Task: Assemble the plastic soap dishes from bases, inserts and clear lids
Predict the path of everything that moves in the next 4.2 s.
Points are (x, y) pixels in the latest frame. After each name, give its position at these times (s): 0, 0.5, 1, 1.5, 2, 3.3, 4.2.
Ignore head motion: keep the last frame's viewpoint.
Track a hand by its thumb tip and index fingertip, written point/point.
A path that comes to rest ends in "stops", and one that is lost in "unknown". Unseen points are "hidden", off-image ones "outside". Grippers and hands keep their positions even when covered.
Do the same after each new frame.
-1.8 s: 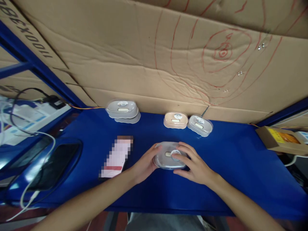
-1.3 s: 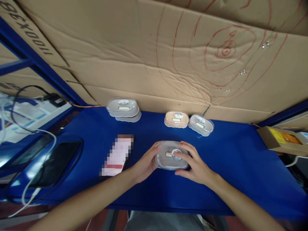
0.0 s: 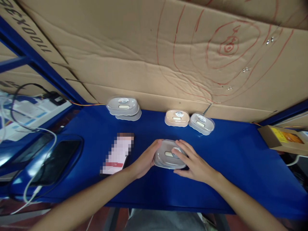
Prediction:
clear plastic lid with sticker: (170, 153) (170, 154) (173, 154) (171, 146) (151, 115) stops
gray soap dish insert: (169, 155) (170, 155) (173, 160) (171, 150) (151, 117) stops
cream soap dish base: hidden hidden (173, 170) (171, 158) hidden hidden hidden
clear plastic lid with sticker: (177, 117) (177, 117) (177, 117) (177, 117) (177, 117) (180, 145) (179, 149)
peach soap dish insert: (177, 119) (177, 119) (177, 119) (177, 119) (177, 119) (179, 148) (178, 152)
left hand: (162, 140)/(168, 142) (160, 141)/(167, 143) (162, 142)/(173, 148) (165, 145)/(166, 139) (150, 120)/(138, 109) (173, 151)/(167, 130) (173, 167)/(174, 137)
right hand: (176, 170)/(171, 151) (176, 169)/(171, 150) (181, 170)/(182, 149) (178, 161)/(176, 145) (180, 155)/(178, 139) (178, 160)/(182, 138) (178, 162)/(182, 142)

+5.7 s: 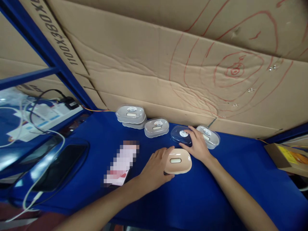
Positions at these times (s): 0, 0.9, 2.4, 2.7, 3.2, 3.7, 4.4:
peach soap dish insert: (177, 162) (182, 168) (183, 157) (183, 157) (187, 153) (182, 161) (173, 158)
cream soap dish base: (176, 161) (183, 168) (180, 192) (180, 192) (179, 178) (168, 158) (173, 158)
left hand: (171, 176)/(174, 149) (182, 184)/(175, 146) (173, 219)/(186, 181) (173, 208)/(175, 171) (168, 195)/(174, 167) (179, 171)/(175, 146) (168, 154)/(169, 148)
right hand: (181, 143)/(184, 132) (185, 184)/(180, 162) (195, 157)/(192, 149) (189, 170)/(186, 159) (190, 164)/(194, 148) (183, 180)/(183, 158) (188, 156)/(187, 143)

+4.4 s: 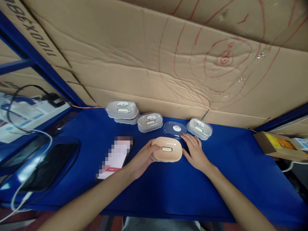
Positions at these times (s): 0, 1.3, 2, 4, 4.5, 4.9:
clear plastic lid with sticker: (175, 129) (169, 149) (168, 147) (169, 149) (175, 123) (175, 123)
peach soap dish insert: (167, 150) (168, 151) (168, 150) (168, 151) (175, 125) (175, 125)
right hand: (182, 148)/(181, 136) (178, 161)/(173, 153) (180, 160)/(174, 150) (178, 162)/(172, 156) (178, 160)/(173, 157) (177, 156)/(174, 142)

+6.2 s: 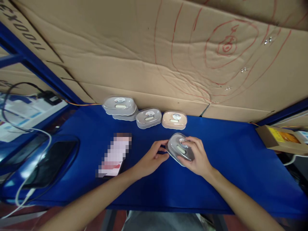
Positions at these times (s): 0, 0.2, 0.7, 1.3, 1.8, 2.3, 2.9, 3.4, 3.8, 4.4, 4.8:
clear plastic lid with sticker: (180, 148) (179, 147) (180, 146) (195, 138) (196, 127) stops
gray soap dish insert: (180, 150) (178, 150) (176, 153) (178, 157) (179, 160) (178, 155) (192, 144) (194, 141) (194, 141) (192, 143) (187, 146)
cream soap dish base: (181, 150) (179, 149) (176, 153) (177, 156) (178, 159) (177, 154) (179, 172) (180, 174) (177, 157) (166, 151) (166, 154)
left hand: (169, 153)/(169, 143) (166, 148)/(167, 141) (171, 164)/(167, 139) (169, 169)/(172, 143) (171, 173)/(173, 147) (171, 169)/(171, 142) (170, 188)/(178, 153) (173, 192)/(179, 159) (165, 148)/(168, 137) (155, 136)/(168, 139) (158, 139)/(172, 144)
right hand: (179, 156)/(182, 144) (178, 157)/(182, 145) (179, 156)/(181, 144) (196, 145)/(194, 137) (199, 138)/(194, 127) (179, 170)/(175, 146) (193, 154)/(191, 137) (183, 163)/(178, 148) (180, 177)/(179, 145) (189, 156)/(189, 134) (186, 159)/(185, 137)

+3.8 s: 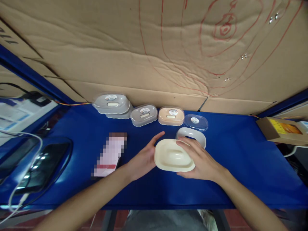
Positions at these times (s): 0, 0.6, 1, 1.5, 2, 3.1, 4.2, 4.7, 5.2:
clear plastic lid with sticker: (196, 121) (196, 121) (196, 121) (196, 121) (195, 122) (175, 146) (169, 153) (169, 145) (200, 119)
gray soap dish insert: (192, 137) (190, 139) (183, 143) (169, 156) (167, 151) (168, 151) (169, 155) (169, 148) (198, 121)
cream soap dish base: (174, 155) (162, 148) (163, 151) (171, 155) (167, 151) (168, 151) (168, 154) (169, 148) hidden
left hand: (160, 146)/(165, 134) (150, 134)/(165, 137) (154, 136)/(169, 141) (157, 139)/(172, 145) (158, 138)/(168, 141) (157, 136)/(171, 141) (160, 140)/(171, 143) (155, 135)/(171, 139) (157, 137)/(169, 140)
right hand: (178, 175)/(176, 143) (187, 153)/(186, 130) (183, 157)/(182, 134) (171, 173)/(169, 145) (191, 136)/(192, 122) (178, 162)/(177, 139) (173, 167)/(170, 146) (179, 160)/(173, 151) (202, 131)/(207, 117)

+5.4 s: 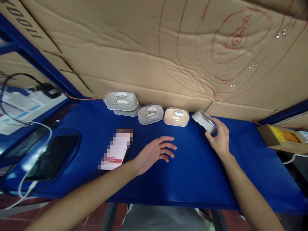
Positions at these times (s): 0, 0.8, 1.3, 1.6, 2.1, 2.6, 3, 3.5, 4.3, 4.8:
clear plastic lid with sticker: (151, 113) (151, 113) (151, 113) (154, 115) (180, 155) (192, 135) (172, 138) (177, 135) stops
gray soap dish insert: (151, 115) (151, 115) (151, 115) (154, 117) (179, 159) (178, 157) (183, 176) (178, 152) (178, 163) (177, 151)
cream soap dish base: hidden hidden hidden hidden hidden (176, 158) (182, 174) (176, 152) (204, 165) (186, 185)
left hand: (164, 137)/(174, 140) (169, 142)/(172, 143) (157, 125)/(156, 111) (153, 124)/(147, 110) (172, 167)/(178, 144) (173, 178)/(174, 141) (174, 194)/(185, 161) (175, 166)/(171, 138) (172, 177)/(175, 153) (172, 164)/(175, 148)
right hand: (207, 131)/(211, 119) (208, 129)/(205, 121) (203, 131)/(203, 121) (194, 140)/(190, 133) (177, 170)/(173, 149) (194, 148)/(193, 133) (181, 149)/(178, 136) (186, 170)/(187, 135) (206, 152)/(203, 149) (196, 168)/(190, 157)

